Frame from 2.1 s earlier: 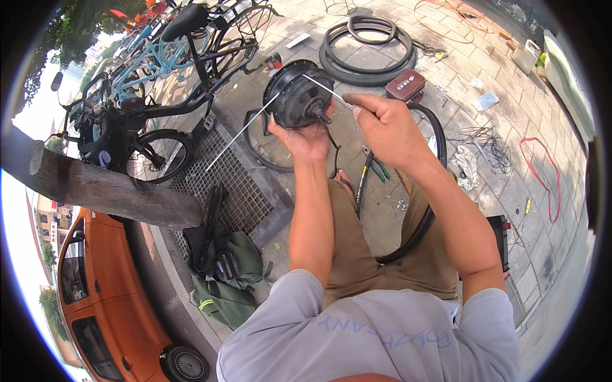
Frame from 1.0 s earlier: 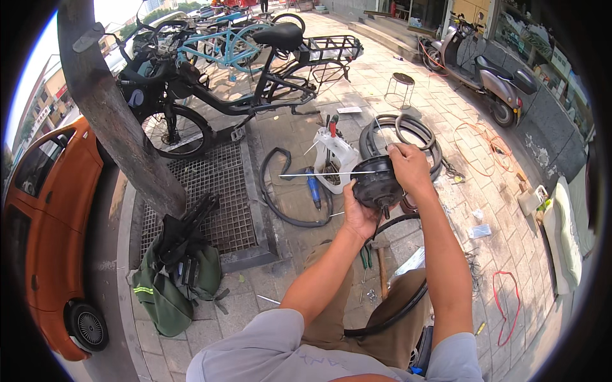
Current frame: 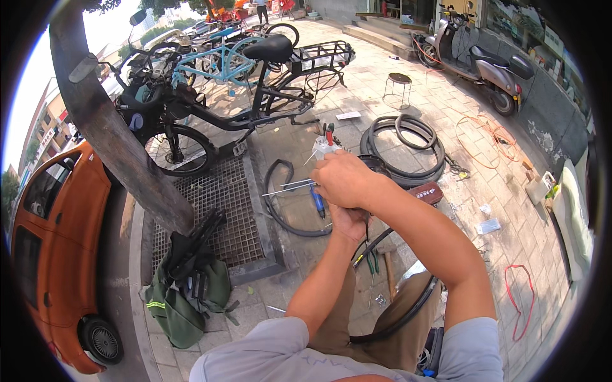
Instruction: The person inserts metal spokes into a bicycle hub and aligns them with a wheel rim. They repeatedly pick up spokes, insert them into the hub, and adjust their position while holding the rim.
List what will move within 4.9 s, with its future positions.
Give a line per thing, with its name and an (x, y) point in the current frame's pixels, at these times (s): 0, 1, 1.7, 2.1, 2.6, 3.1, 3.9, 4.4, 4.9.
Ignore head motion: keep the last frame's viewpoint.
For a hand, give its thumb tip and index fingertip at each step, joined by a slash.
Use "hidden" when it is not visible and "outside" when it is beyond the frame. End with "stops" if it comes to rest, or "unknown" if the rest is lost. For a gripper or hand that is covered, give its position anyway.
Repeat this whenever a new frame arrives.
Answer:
black electric hub motor: (367, 172) (343, 178) (344, 171) (357, 184) (363, 185) (365, 184) (357, 180) (343, 179) (337, 177)
silver metal spoke: (296, 182) (302, 196) hidden hidden (315, 183) (311, 187) (305, 183) (296, 192) (290, 192)
silver metal spoke: hidden hidden hidden hidden hidden (472, 316) (400, 189) (386, 201) (370, 191)
left hand: (330, 186)/(358, 180) (323, 192)/(351, 173) (333, 178)/(356, 173) (349, 191)/(369, 185) (339, 189)/(374, 182) (332, 189)/(377, 180) (326, 188)/(369, 178) (323, 186)/(354, 173) (309, 186)/(343, 168)
right hand: (324, 185)/(325, 176) (465, 276)/(468, 273) (373, 331)/(372, 330) (378, 321)/(379, 319) (390, 339)/(390, 338) (466, 327)/(462, 328) (414, 225)/(412, 215) (399, 234)/(394, 225) (385, 225)/(380, 208)

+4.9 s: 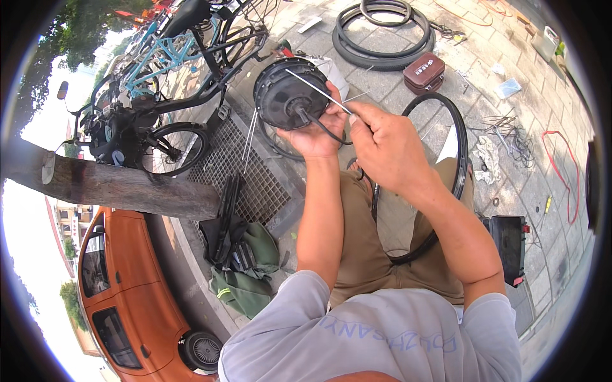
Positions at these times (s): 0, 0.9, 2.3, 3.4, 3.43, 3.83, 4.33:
black electric hub motor: (291, 94) (299, 91) (312, 86) (303, 85) stops
silver metal spoke: (250, 135) (256, 129) (265, 123) hidden hidden hidden hidden
silver metal spoke: (319, 92) (303, 60) (286, 45) (337, 51) (338, 53) (344, 44) (352, 62)
left hand: (266, 118)/(293, 80) (277, 118)/(304, 82) (286, 108)/(318, 79) stops
right hand: (357, 123)/(347, 105) (334, 94)/(334, 73) (250, 27)/(255, 26) (364, 44)/(355, 40) (363, 42)/(356, 38) (382, 31)/(379, 24) (378, 68)/(378, 50)

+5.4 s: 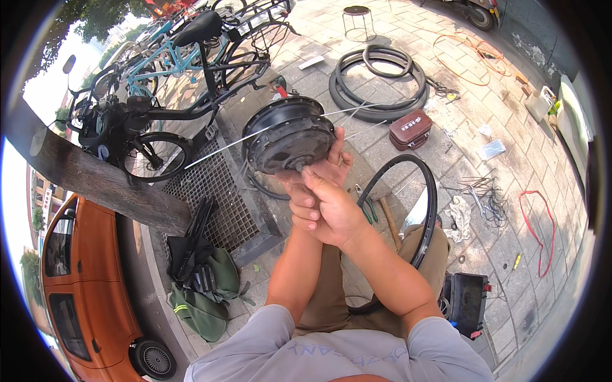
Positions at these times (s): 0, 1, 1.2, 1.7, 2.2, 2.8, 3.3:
black electric hub motor: (289, 135) (313, 138) (296, 143) (307, 153) (307, 144) (361, 122) (394, 120)
silver metal spoke: (352, 109) (397, 93) (384, 100) (247, 174) (247, 163) (297, 86) (344, 74)
left hand: (269, 176)/(308, 123) (299, 188)/(328, 124) (281, 180)/(310, 128) (269, 166)/(337, 129) (272, 161)/(336, 126) (303, 121)/(367, 118) (342, 105)/(380, 138)
right hand: (311, 168)/(283, 176) (303, 181)/(294, 201) (305, 187)/(287, 208) (394, 121)/(378, 116) (396, 126)/(369, 122) (412, 123)/(383, 115) (439, 130)/(412, 116)

